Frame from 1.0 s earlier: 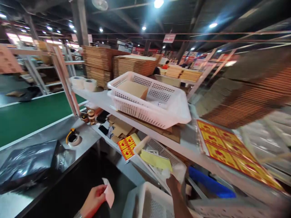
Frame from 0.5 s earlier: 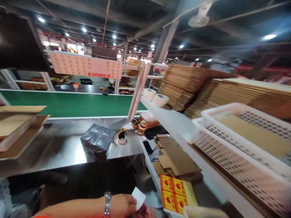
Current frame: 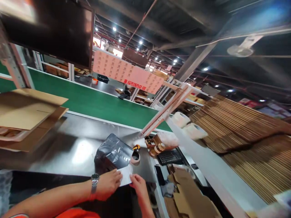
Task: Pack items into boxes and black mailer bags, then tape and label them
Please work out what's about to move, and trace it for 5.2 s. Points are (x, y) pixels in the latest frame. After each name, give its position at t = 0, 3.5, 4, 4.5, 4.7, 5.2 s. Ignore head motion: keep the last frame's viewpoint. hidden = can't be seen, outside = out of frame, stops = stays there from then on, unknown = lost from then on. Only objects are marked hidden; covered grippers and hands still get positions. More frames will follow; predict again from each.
white shipping label: (125, 176) (112, 146) stops
sheet of yellow and red fragile stickers: hidden hidden (138, 193) (125, 179) (130, 184) (119, 202)

